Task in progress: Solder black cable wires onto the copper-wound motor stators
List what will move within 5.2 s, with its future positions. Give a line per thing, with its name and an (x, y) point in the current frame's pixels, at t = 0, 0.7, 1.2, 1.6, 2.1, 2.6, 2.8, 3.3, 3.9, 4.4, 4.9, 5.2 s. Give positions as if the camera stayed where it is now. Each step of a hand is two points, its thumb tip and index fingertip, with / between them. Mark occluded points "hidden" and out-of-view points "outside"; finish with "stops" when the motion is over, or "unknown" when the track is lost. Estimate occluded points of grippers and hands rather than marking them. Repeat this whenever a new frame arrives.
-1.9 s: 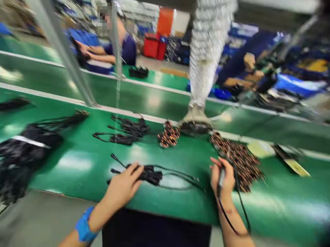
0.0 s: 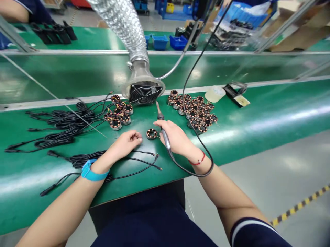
grey soldering iron: (164, 132) (153, 140) (154, 141) (161, 136) (162, 138) (158, 140) (164, 136) (159, 134) (163, 134) (153, 141) stops
copper-wound motor stator: (152, 134) (145, 138) (146, 138) (145, 138) (145, 140) (144, 140) (146, 141) stops
left hand: (142, 139)/(141, 139) (134, 136)/(135, 138) (138, 137)/(135, 142) (139, 137)/(136, 132) (144, 144)/(146, 136) (145, 145)/(145, 138) (145, 145)/(145, 137) (145, 145)/(146, 137) (142, 141)/(140, 136) (142, 137)/(139, 145) (139, 142)/(135, 147) (141, 135)/(139, 140)
right hand: (161, 134)/(153, 125) (147, 144)/(142, 133) (147, 144)/(142, 133) (152, 144)/(150, 128) (152, 140)/(151, 130) (150, 141)/(147, 131) (156, 136)/(153, 127) (148, 133)/(146, 124) (150, 137)/(151, 124) (144, 148)/(143, 132) (146, 147)/(145, 130) (147, 146)/(145, 130)

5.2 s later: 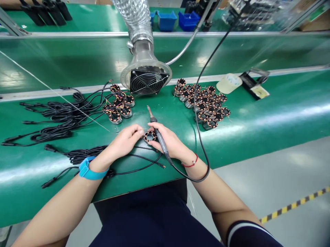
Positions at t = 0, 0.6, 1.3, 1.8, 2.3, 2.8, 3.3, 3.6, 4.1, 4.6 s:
grey soldering iron: (159, 136) (175, 132) (168, 137) (166, 139) (165, 141) (181, 156) (188, 164) (187, 165) (184, 161) (165, 142)
left hand: (143, 130)/(141, 136) (146, 141)/(143, 142) (146, 139)/(142, 140) (145, 135)/(141, 148) (150, 140)/(147, 145) (146, 138)/(143, 142) (145, 137)/(143, 140) stops
right hand: (149, 142)/(147, 125) (161, 130)/(163, 115) (152, 136)/(157, 119) (149, 140)/(155, 122) (150, 141)/(152, 125) (167, 149)/(168, 140) (166, 154)/(168, 149) (164, 155)/(167, 149) (168, 153)/(169, 145) (155, 139)/(147, 127)

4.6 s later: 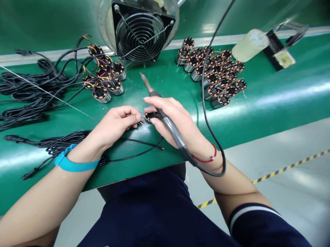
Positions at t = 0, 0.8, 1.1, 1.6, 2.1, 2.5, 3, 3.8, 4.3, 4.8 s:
grey soldering iron: (168, 123) (152, 122) (154, 122) (164, 122) (152, 132) (166, 119) (154, 123) (206, 151) (205, 152) (186, 129)
copper-wound motor stator: (150, 117) (141, 116) (145, 116) (145, 119) (138, 117) (151, 114) (146, 116) stops
coiled black cable: (66, 141) (58, 144) (58, 145) (58, 146) (61, 145) (67, 143) (68, 141) (74, 138) (77, 139) (75, 141)
left hand: (143, 117)/(140, 120) (136, 115)/(130, 116) (136, 113)/(131, 115) (141, 118)/(138, 121) (134, 112)/(133, 114) (145, 114)/(145, 118) (145, 118)/(146, 122) (145, 116)/(145, 121) stops
right hand: (154, 119)/(143, 104) (139, 117)/(130, 103) (138, 122)/(136, 101) (144, 119)/(144, 96) (147, 123)/(135, 111) (160, 119)/(153, 97) (142, 123)/(141, 102) (176, 138)/(176, 131) (175, 139)/(176, 130) (165, 118)/(158, 102)

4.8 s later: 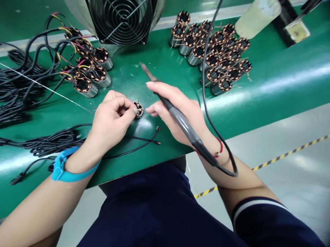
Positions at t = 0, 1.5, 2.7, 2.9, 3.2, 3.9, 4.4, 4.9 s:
grey soldering iron: (180, 120) (159, 112) (216, 120) (214, 119) (212, 118) (162, 109) stops
copper-wound motor stator: (137, 110) (137, 110) (136, 111) (136, 111) (136, 111) (136, 111) (137, 112) (133, 115)
coiled black cable: (52, 141) (32, 144) (49, 135) (50, 136) (51, 135) (47, 138) (39, 142) (36, 142)
left hand: (136, 108)/(136, 113) (132, 111)/(135, 113) (131, 105)/(130, 109) stops
right hand: (156, 109)/(145, 90) (139, 110)/(130, 87) (164, 112)/(159, 107) (164, 111)/(159, 107) (164, 110)/(161, 107) (144, 103)/(138, 81) (144, 105)/(137, 84) (148, 109)/(138, 86)

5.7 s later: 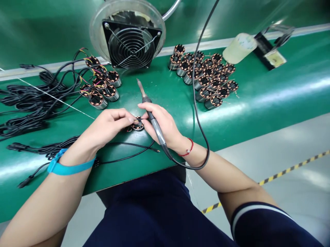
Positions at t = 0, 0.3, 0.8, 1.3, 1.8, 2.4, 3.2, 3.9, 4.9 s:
grey soldering iron: (155, 123) (157, 120) (153, 128) (156, 123) (158, 122) (165, 117) (208, 101) (155, 117) (158, 105)
copper-wound motor stator: (138, 124) (140, 123) (139, 133) (142, 128) (139, 127) (112, 104) stops
copper-wound motor stator: hidden hidden hidden hidden hidden (207, 99) (203, 95) (133, 119) (135, 116)
coiled black cable: (62, 146) (60, 146) (66, 143) (67, 144) (64, 144) (73, 153) (64, 140) stops
left hand: (137, 120)/(137, 125) (135, 125)/(136, 127) (134, 124)/(140, 127) (136, 120)/(136, 123) (132, 118)/(132, 124) (94, 127)/(97, 126) (136, 137)/(128, 146) (133, 123)/(131, 123) (139, 120)/(137, 116)
right hand: (145, 120)/(137, 108) (146, 120)/(141, 105) (140, 125)/(132, 113) (144, 122)/(138, 108) (144, 118)/(140, 102) (152, 112)/(148, 98) (207, 103)/(200, 96) (149, 118)/(138, 110) (142, 110)/(141, 99)

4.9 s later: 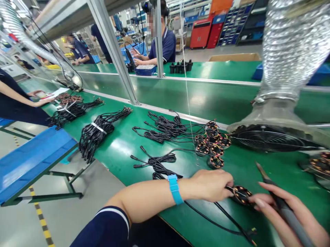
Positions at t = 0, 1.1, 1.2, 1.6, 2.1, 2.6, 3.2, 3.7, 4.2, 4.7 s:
grey soldering iron: (286, 211) (271, 215) (266, 214) (267, 217) (290, 225) (284, 217) (258, 210) (281, 218) (265, 210) (255, 217)
copper-wound motor stator: (241, 196) (244, 198) (244, 197) (241, 200) (240, 201) (238, 195) (243, 205) (242, 200) (241, 201) (237, 201)
left hand: (232, 195)/(228, 189) (231, 193)/(228, 195) (231, 192)/(225, 194) (234, 197)/(223, 197) (232, 197)/(219, 197) (229, 198)/(218, 197) (227, 187)/(217, 189) (226, 188)/(217, 190) (222, 184)/(215, 187) (233, 196)/(223, 198)
right hand: (252, 196)/(254, 183) (241, 204)/(254, 186) (238, 204)/(248, 186) (242, 210)/(248, 187) (262, 204)/(266, 188) (251, 192)/(255, 180) (246, 198)/(236, 183) (254, 205)/(259, 187) (253, 198)/(243, 181) (231, 208)/(239, 187)

